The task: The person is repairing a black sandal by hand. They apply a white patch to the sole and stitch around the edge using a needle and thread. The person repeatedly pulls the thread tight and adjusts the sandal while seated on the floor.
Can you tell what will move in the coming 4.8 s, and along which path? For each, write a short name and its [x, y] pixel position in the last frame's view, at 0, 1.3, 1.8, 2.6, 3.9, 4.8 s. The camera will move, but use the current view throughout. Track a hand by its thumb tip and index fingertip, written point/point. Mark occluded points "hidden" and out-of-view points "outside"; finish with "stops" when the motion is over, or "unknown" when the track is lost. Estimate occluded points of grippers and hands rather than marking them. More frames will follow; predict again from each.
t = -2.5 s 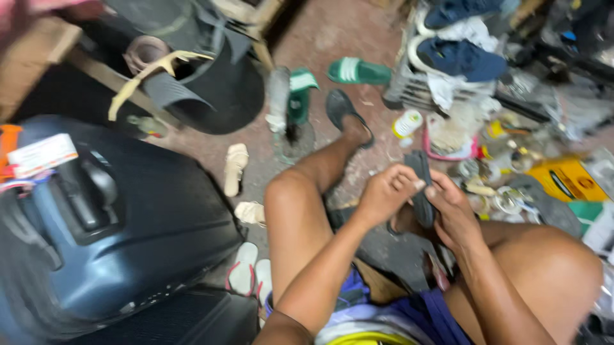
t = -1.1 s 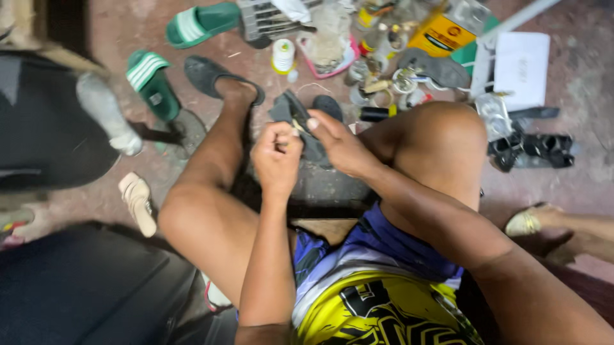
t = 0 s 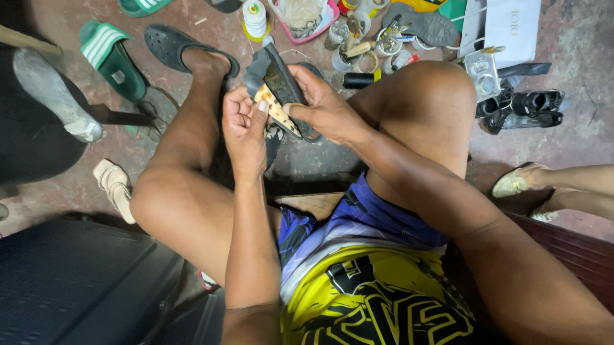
black rubber sole with ragged end: [276, 88] [292, 72] [283, 48] [286, 50] [254, 46] [252, 93]
black-soled sandal with tan straps: [273, 144] [273, 144] [273, 144] [273, 144] [273, 144] [256, 149]
left hand: [264, 102]/[255, 92] [284, 112]/[283, 106] [299, 99]/[291, 96] [293, 93]/[281, 83] [73, 143]/[108, 142] [107, 122]/[125, 115]
right hand: [286, 113]/[274, 77] [288, 86]/[282, 58] [302, 58]/[283, 33] [287, 65]/[281, 25] [229, 27]/[227, 30] [260, 133]/[264, 125]

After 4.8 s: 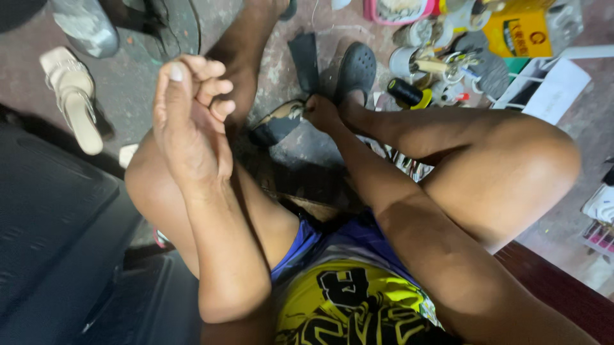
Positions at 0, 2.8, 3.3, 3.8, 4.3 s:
black-soled sandal with tan straps: [278, 123] hidden hidden [326, 127] [331, 146]
rounded black rubber heel piece: [261, 134] hidden hidden [314, 93] [302, 119]

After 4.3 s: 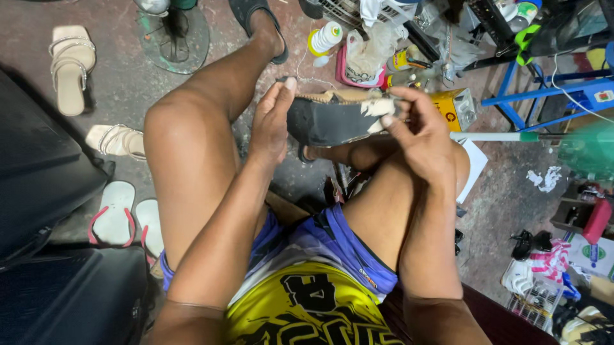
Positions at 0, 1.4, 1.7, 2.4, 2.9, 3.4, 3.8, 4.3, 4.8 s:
black-soled sandal with tan straps: [338, 119] [330, 141] [332, 141] [331, 133] [329, 142] [328, 149] [324, 154] [320, 156] [317, 147]
rounded black rubber heel piece: [299, 122] [317, 122] [320, 121] [324, 114] [321, 124] [321, 125] [317, 126] [312, 125] [310, 121]
left hand: [290, 83]/[299, 93] [321, 140]/[324, 99] [322, 137]/[323, 101] [332, 142]/[329, 91] [323, 147]/[329, 96] [328, 140]/[332, 103] [321, 142]/[333, 109] [312, 135]/[331, 107] [310, 133]/[321, 98]
right hand: [382, 118]/[395, 86] [332, 143]/[331, 114] [337, 143]/[336, 113] [334, 131]/[339, 118] [326, 132]/[328, 134] [327, 133]/[328, 137] [322, 133]/[325, 139] [321, 134]/[325, 142] [321, 129]/[321, 128]

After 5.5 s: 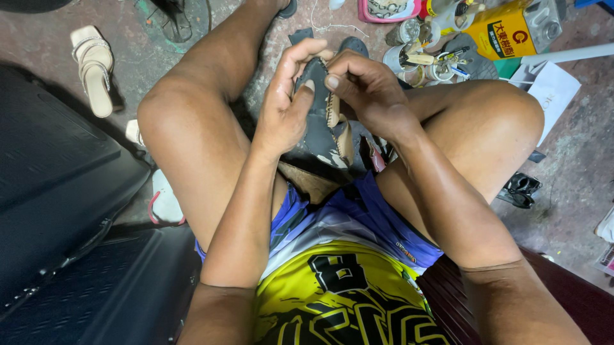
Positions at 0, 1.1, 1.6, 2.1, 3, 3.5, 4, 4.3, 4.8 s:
black-soled sandal with tan straps: [322, 115] [314, 112] [302, 101] [310, 93] [307, 86] [391, 38] [447, 25] [443, 24] [423, 30]
rounded black rubber heel piece: [312, 77] [304, 73] [279, 69] [294, 75] [272, 59] [253, 41] [306, 62] [303, 69] [316, 60]
left hand: [310, 89]/[319, 48] [309, 81]/[301, 37] [297, 68]/[294, 36] [304, 72]/[307, 41] [288, 63]/[272, 23] [246, 32]/[251, 15] [307, 48]/[303, 48] [304, 61]/[297, 54] outside/[314, 29]
right hand: [326, 82]/[331, 88] [326, 74]/[330, 83] [331, 71]/[329, 81] [322, 70]/[326, 72] [334, 74]/[336, 75] [454, 22]/[467, 31] [516, 16]/[523, 30] [487, 27]/[493, 32] [472, 27]/[484, 22]

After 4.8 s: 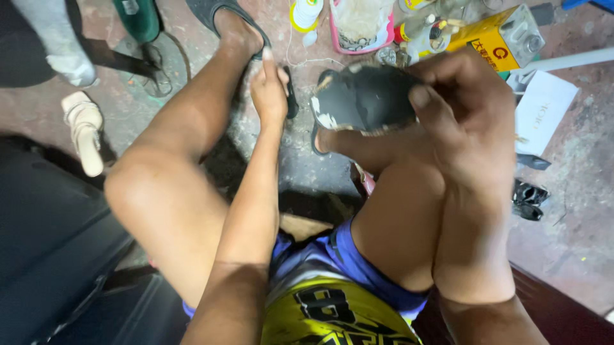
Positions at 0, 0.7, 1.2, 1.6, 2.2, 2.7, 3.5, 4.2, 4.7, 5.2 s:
black-soled sandal with tan straps: [369, 98] [307, 140] [262, 104] [262, 100] [273, 114] [286, 132] [295, 138] [300, 140] [299, 142] [289, 108]
left hand: [267, 51]/[285, 77] [285, 143]/[290, 101] [260, 114]/[234, 65] [268, 120]/[234, 84] [284, 124]/[264, 99] [285, 135]/[274, 117] [291, 142]/[280, 133] [293, 136]/[277, 121] [289, 132]/[280, 129] [226, 100]/[230, 97]
right hand: [418, 94]/[429, 88] [339, 81]/[342, 89] [293, 122]/[277, 69] [295, 114]/[278, 69] [302, 115]/[288, 83] [304, 113]/[303, 94] [307, 112]/[301, 81] [311, 101]/[305, 78] [314, 103]/[304, 77] [315, 93]/[302, 70]

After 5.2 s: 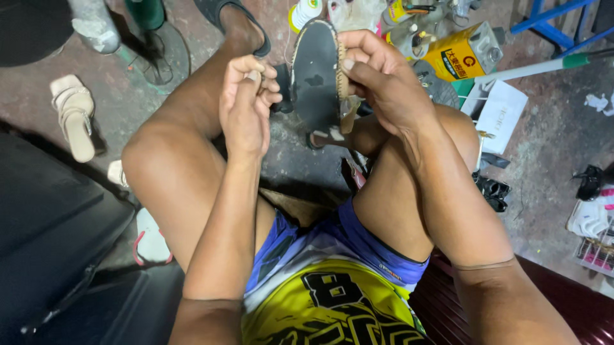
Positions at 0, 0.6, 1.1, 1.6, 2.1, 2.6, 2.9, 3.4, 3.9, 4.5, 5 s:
black-soled sandal with tan straps: [319, 79] [326, 76] [323, 66] [325, 72] [322, 77] [325, 74] [328, 76] [328, 76] [327, 82] [324, 88] [318, 93]
left hand: [257, 71]/[262, 69] [306, 86]/[302, 88] [322, 89]/[311, 89] [317, 93]/[308, 92] [308, 97]/[302, 92] [308, 85]/[311, 88] [312, 87]/[316, 88] [309, 87]/[312, 87] [313, 84]/[314, 87] [311, 84]/[312, 85] [307, 86]/[304, 84]
right hand: [344, 65]/[333, 44] [342, 66]/[340, 50] [343, 71]/[327, 48] [326, 84]/[320, 73] [321, 93]/[323, 88] [323, 88]/[325, 79] [326, 87]/[327, 82] [326, 87]/[328, 76] [327, 95]/[329, 81] [330, 78]/[330, 84] [321, 89]/[319, 88]

